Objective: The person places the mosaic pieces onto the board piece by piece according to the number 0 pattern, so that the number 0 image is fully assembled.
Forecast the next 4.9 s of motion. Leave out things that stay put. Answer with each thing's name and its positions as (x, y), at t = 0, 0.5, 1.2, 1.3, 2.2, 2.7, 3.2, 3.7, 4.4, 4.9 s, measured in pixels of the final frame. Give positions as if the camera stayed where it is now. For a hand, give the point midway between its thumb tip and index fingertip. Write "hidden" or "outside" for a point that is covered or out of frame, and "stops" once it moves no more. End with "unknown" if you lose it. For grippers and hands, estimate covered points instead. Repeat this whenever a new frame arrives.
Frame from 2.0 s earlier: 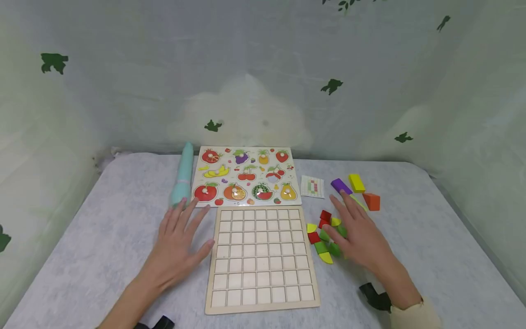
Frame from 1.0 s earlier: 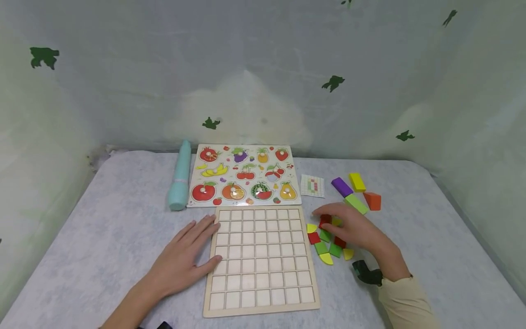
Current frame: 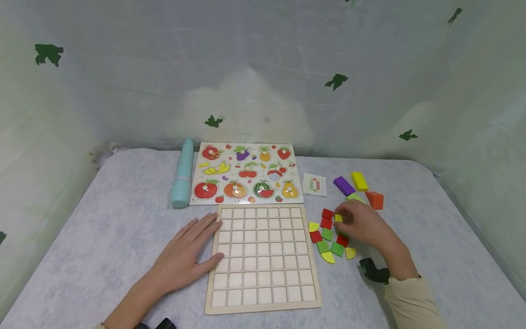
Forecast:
yellow quarter-circle mosaic piece: (339, 218) (341, 216) (324, 214) (317, 214) (256, 219) (251, 224) stops
right hand: (326, 221) (329, 219) (310, 217) (304, 217) (243, 223) (240, 226) (250, 226) (278, 222) (312, 212) (318, 214)

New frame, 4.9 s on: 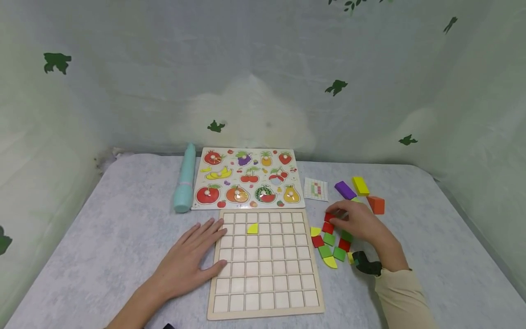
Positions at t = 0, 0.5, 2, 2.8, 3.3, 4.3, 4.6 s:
red square mosaic piece: (329, 218) (329, 216) (268, 226) stops
right hand: (319, 218) (317, 219) (258, 228) (257, 228) (285, 225) (307, 225) (305, 223)

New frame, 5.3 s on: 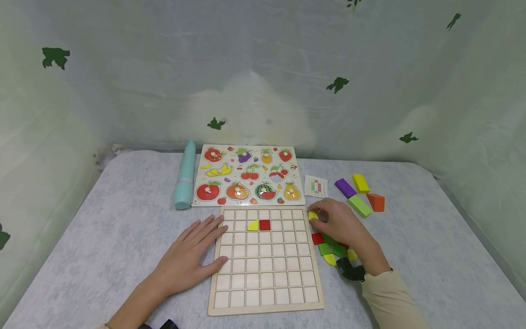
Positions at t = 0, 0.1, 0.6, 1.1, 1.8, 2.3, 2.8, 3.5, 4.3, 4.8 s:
yellow quarter-circle mosaic piece: (312, 216) (311, 215) (281, 223) (276, 225) stops
red square mosaic piece: (327, 227) (327, 227) (327, 227) (327, 227) (327, 227) (329, 224) (322, 223) (283, 234) (277, 237) (277, 237)
right hand: (300, 217) (298, 217) (270, 225) (264, 227) (297, 225) (316, 225) (310, 225) (273, 235) (267, 240) (288, 234)

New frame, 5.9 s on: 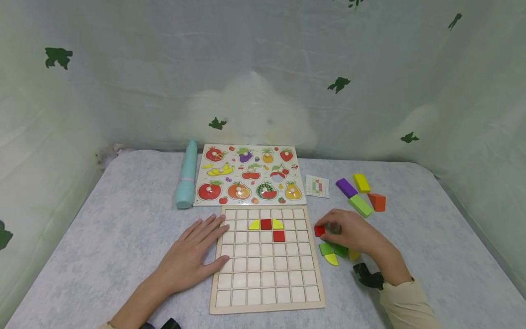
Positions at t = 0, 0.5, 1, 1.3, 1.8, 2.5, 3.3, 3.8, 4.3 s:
red square mosaic piece: (320, 230) (304, 234) (281, 247) stops
red square mosaic piece: (346, 242) (346, 242) (346, 242) (346, 242) (345, 241) (345, 241) (337, 233) (325, 225) (296, 239)
right hand: (310, 232) (295, 237) (274, 250) (272, 251) (292, 243) (334, 243) (327, 237) (316, 229) (287, 241)

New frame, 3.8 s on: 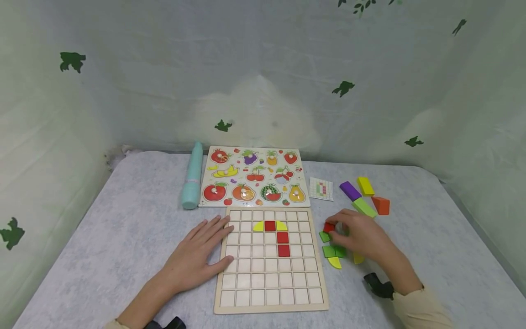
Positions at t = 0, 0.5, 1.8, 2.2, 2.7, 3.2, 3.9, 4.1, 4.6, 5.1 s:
red square mosaic piece: (329, 228) (299, 240) (284, 263) stops
yellow quarter-circle mosaic piece: (358, 259) hidden hidden hidden (358, 257) (352, 254) (310, 257) (300, 262) (286, 276) (285, 277)
right hand: (319, 231) (291, 243) (293, 257) (318, 253) (344, 259) (340, 257) (299, 261) (289, 266) (275, 279) (273, 280)

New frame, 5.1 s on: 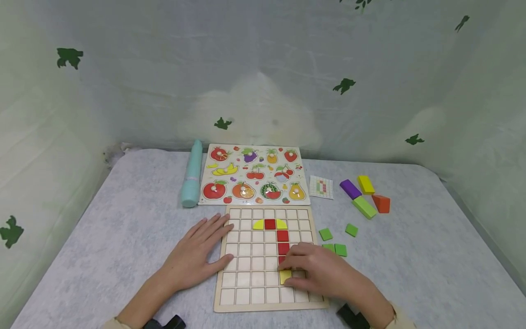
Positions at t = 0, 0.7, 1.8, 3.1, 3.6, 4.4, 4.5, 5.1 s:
green square mosaic piece: (325, 234) hidden (307, 241) (272, 278) stops
yellow quarter-circle mosaic piece: (335, 261) (335, 261) (335, 261) (335, 261) (335, 261) (331, 250) (330, 249) (317, 248)
right hand: (273, 279) (300, 247) (297, 244) (263, 279) (299, 258) (323, 252) (323, 251) (305, 252)

